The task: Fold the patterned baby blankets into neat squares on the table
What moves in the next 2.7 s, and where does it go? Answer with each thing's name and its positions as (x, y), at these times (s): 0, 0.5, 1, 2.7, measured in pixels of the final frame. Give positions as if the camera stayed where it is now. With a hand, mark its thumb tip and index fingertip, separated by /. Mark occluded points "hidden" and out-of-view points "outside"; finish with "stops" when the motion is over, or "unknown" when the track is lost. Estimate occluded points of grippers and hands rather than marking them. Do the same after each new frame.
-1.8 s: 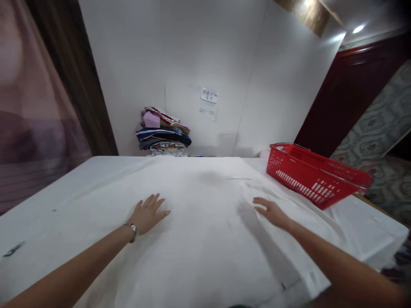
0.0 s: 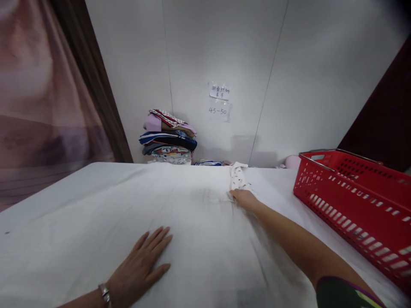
cream patterned baby blanket: (186, 227) (190, 226) hidden (200, 235)
right hand: (236, 199)/(232, 199) (267, 171)/(267, 165) unknown

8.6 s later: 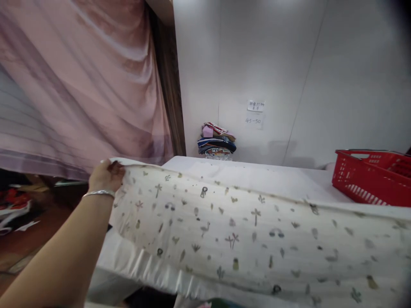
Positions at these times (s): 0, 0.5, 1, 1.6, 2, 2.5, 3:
cream patterned baby blanket: (247, 240) (238, 224) (233, 195) (233, 197) (236, 201) stops
left hand: (110, 162)/(112, 163) (156, 148)/(161, 146) (188, 155)/(187, 154) (214, 175)/(214, 174) (221, 165)/(222, 168) (219, 167)/(219, 166) (225, 165)/(222, 161)

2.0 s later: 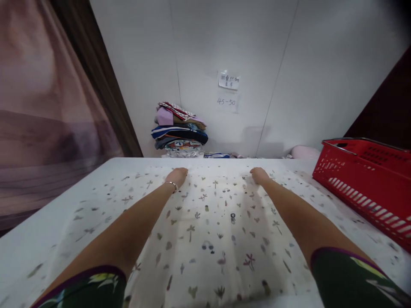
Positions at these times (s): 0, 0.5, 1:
left hand: (187, 172)/(188, 174) (183, 175)/(184, 173) (192, 169)/(189, 163)
right hand: (255, 175)/(250, 174) (257, 173)/(255, 174) (242, 168)/(245, 162)

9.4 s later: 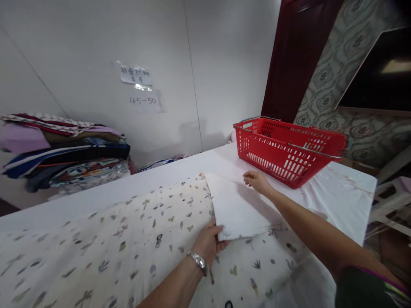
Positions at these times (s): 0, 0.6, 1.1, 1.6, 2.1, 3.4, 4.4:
cream patterned baby blanket: (161, 244) (161, 246) (139, 271) (129, 281) (122, 285) outside outside
left hand: (225, 225)/(226, 219) (229, 233)/(229, 228) (224, 249)/(222, 242) (226, 260)/(225, 253) (225, 260)/(226, 255) (232, 258)/(228, 250) (241, 276)/(239, 263)
right hand: (245, 179)/(242, 180) (242, 186)/(244, 184) (230, 220)/(224, 217) (230, 180)/(227, 179) (214, 183)/(207, 178) (239, 234)/(240, 232) (238, 258)/(232, 247)

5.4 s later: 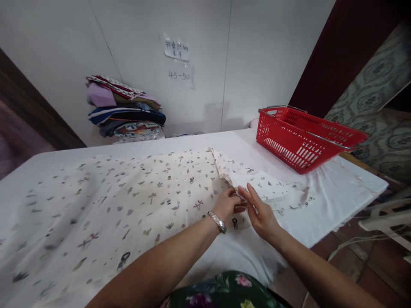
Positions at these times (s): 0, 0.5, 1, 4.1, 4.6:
cream patterned baby blanket: (154, 201) (152, 206) (158, 204) (213, 204) (215, 198)
left hand: (246, 201)/(244, 194) (247, 196)/(244, 193) (251, 188)/(245, 181) (197, 143)/(200, 139) (195, 154)/(196, 153)
right hand: (248, 207)/(248, 186) (248, 210)/(252, 188) (257, 195)/(250, 188) (291, 121)/(287, 120) (262, 139)/(261, 139)

